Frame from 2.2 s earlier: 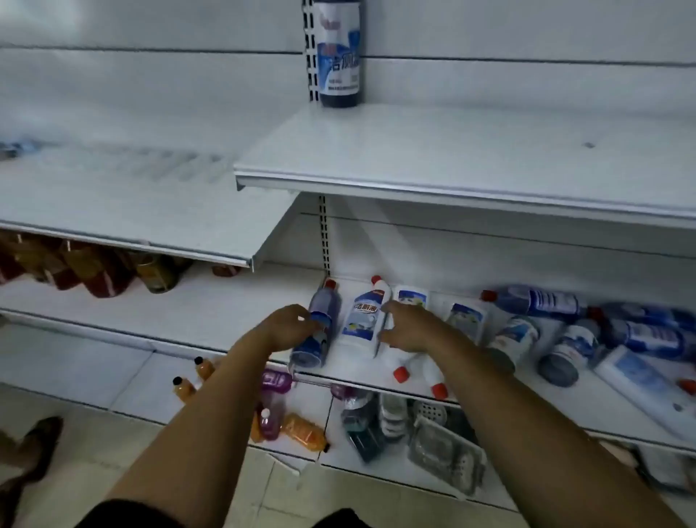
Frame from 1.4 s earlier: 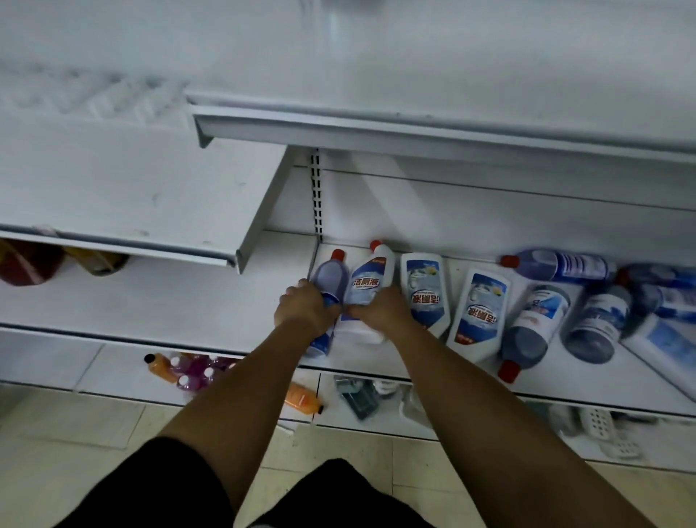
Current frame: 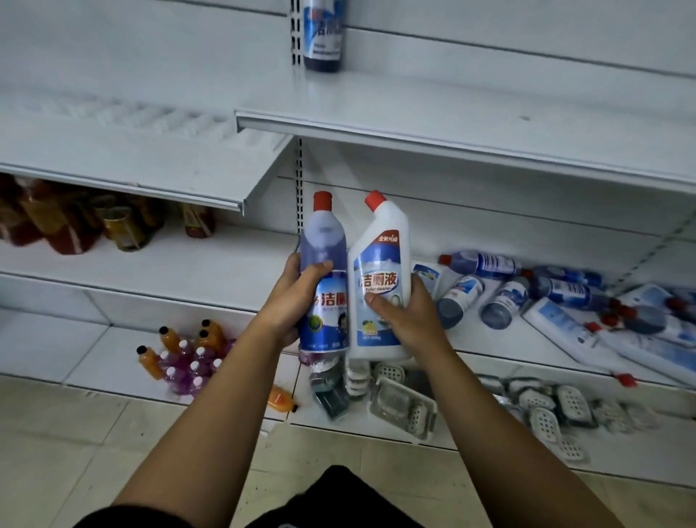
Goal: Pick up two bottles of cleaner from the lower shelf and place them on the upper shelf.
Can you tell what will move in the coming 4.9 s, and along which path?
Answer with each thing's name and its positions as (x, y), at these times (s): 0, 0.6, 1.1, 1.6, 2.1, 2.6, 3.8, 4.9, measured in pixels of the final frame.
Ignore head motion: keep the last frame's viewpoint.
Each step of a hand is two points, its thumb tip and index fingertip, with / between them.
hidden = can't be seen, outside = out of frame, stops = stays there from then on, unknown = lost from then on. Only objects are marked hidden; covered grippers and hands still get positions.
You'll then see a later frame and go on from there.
blue cleaner bottle with blue label: (323, 278) (485, 273) outside outside outside outside outside outside
white angled-neck cleaner bottle: (380, 280) (584, 290) outside outside outside outside outside outside
left hand: (329, 264)/(325, 256) (499, 259)/(494, 232) outside outside outside outside outside outside
right hand: (366, 294)/(383, 277) (553, 313)/(582, 291) outside outside outside outside outside outside

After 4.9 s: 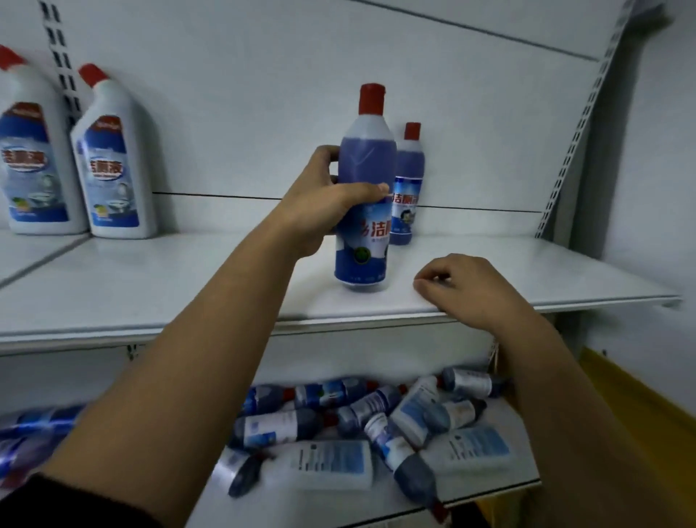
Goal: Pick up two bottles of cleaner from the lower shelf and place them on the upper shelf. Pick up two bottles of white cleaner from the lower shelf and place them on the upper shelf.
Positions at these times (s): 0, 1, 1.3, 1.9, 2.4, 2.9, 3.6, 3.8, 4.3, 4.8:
blue cleaner bottle with blue label: (365, 191) (440, 191) stops
left hand: (385, 192)/(357, 160) (456, 193)/(433, 157) (440, 192)/(429, 157) (452, 189)/(428, 151) (456, 204)/(440, 185) (366, 288)/(345, 289) unknown
right hand: (417, 281)/(414, 281) (484, 270)/(473, 270) (484, 270)/(473, 269) (485, 268)/(474, 264) (485, 270)/(476, 274) (438, 290)/(429, 286) outside outside outside outside

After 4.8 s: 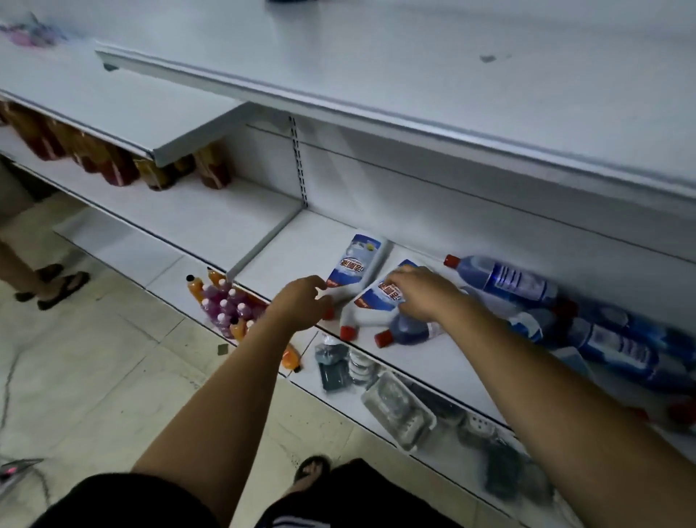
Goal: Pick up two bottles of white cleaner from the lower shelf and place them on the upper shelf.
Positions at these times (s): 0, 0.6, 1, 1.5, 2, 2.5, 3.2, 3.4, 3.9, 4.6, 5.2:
white angled-neck cleaner bottle: (353, 267) (356, 262) (335, 232) (333, 247) (327, 264) (324, 363) hidden hidden hidden hidden outside
white angled-neck cleaner bottle: (381, 297) (380, 283) (390, 241) (392, 266) (388, 288) (455, 430) hidden hidden hidden hidden hidden
left hand: (329, 296)/(325, 287) (354, 283)/(341, 281) (325, 228)/(328, 192) (338, 261)/(336, 249) (338, 254)/(338, 261) (341, 370)/(341, 357) unknown
right hand: (403, 320)/(387, 283) (393, 298)/(379, 259) (367, 259)/(396, 241) (370, 261)/(400, 262) (371, 274)/(400, 269) (412, 417)/(463, 386) unknown

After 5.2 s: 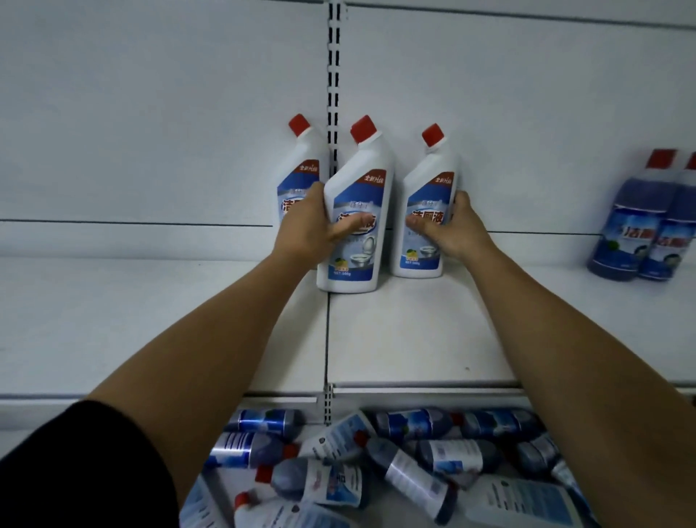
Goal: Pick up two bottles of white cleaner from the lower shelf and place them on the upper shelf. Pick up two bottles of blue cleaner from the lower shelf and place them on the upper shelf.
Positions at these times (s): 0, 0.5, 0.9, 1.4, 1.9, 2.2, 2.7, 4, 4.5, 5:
white angled-neck cleaner bottle: (355, 214) (381, 213) (410, 214) stops
dark blue cleaner bottle with white label: (36, 514) (36, 514) (36, 514) (36, 514) (36, 514) (36, 514) (36, 514) outside outside (5, 513)
dark blue cleaner bottle with white label: (137, 482) (137, 482) (137, 482) (137, 482) (137, 482) (137, 482) (137, 482) (131, 481) (128, 491) (110, 487)
left hand: (368, 214)/(338, 200) (393, 217)/(364, 198) (414, 227)/(390, 222) (415, 255)/(386, 255) (390, 318)/(373, 307) (313, 366)/(301, 355) outside outside outside (9, 506)/(21, 503)
right hand: (408, 217)/(438, 202) (419, 243)/(425, 250) (435, 284)/(424, 274) (433, 283)/(415, 265) (428, 315)/(438, 318) (393, 379)/(389, 355) outside/(69, 494) (82, 492)/(111, 498) (87, 517)/(102, 506) (81, 510)/(94, 506)

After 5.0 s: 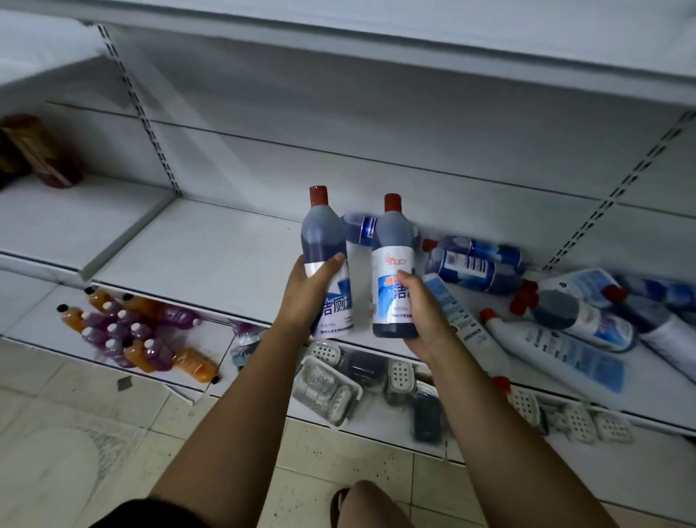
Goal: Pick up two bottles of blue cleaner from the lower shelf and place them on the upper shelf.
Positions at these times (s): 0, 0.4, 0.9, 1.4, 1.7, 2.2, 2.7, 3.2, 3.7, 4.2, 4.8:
dark blue cleaner bottle with white label: (326, 265) (339, 301) (382, 248) outside outside outside outside outside outside outside outside
dark blue cleaner bottle with white label: (393, 269) (420, 328) outside hidden hidden outside outside outside outside outside outside
left hand: (339, 258)/(333, 260) (357, 301)/(353, 297) unknown
right hand: (387, 279)/(381, 280) (402, 347)/(408, 320) unknown

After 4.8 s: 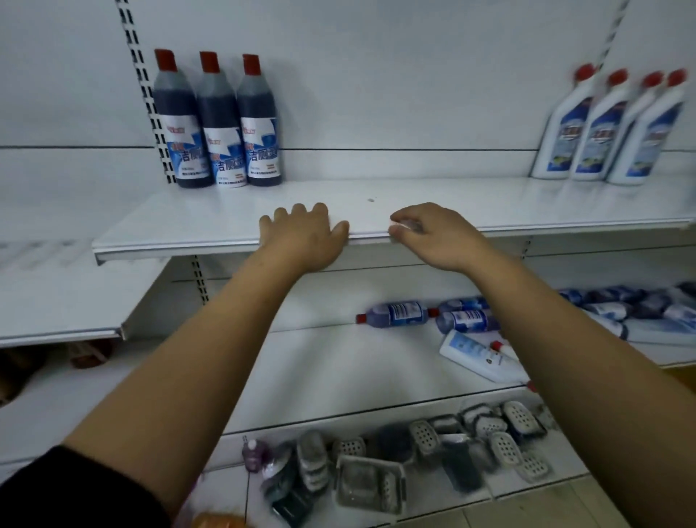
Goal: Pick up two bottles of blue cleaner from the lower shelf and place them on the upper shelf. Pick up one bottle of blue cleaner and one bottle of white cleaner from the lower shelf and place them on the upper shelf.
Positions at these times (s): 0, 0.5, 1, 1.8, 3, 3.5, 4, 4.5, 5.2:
blue cleaner bottle with blue label: (395, 315) (395, 315) (395, 315) (403, 316) (467, 325) (590, 330) (671, 249) outside (691, 146)
white angled-neck cleaner bottle: (482, 358) (482, 358) (482, 358) (470, 329) (494, 330) (622, 328) outside outside (694, 147)
left hand: (342, 224)/(317, 219) (457, 300)/(424, 264) (412, 331)/(390, 312) (395, 330)/(377, 317) (473, 330)/(464, 316) (611, 338)/(579, 315) outside/(664, 235) outside outside/(684, 130)
right hand: (390, 226)/(391, 215) (523, 309)/(512, 294) (522, 380)/(518, 351) (486, 313)/(489, 303) (495, 359)/(499, 335) (673, 381)/(652, 347) outside outside outside

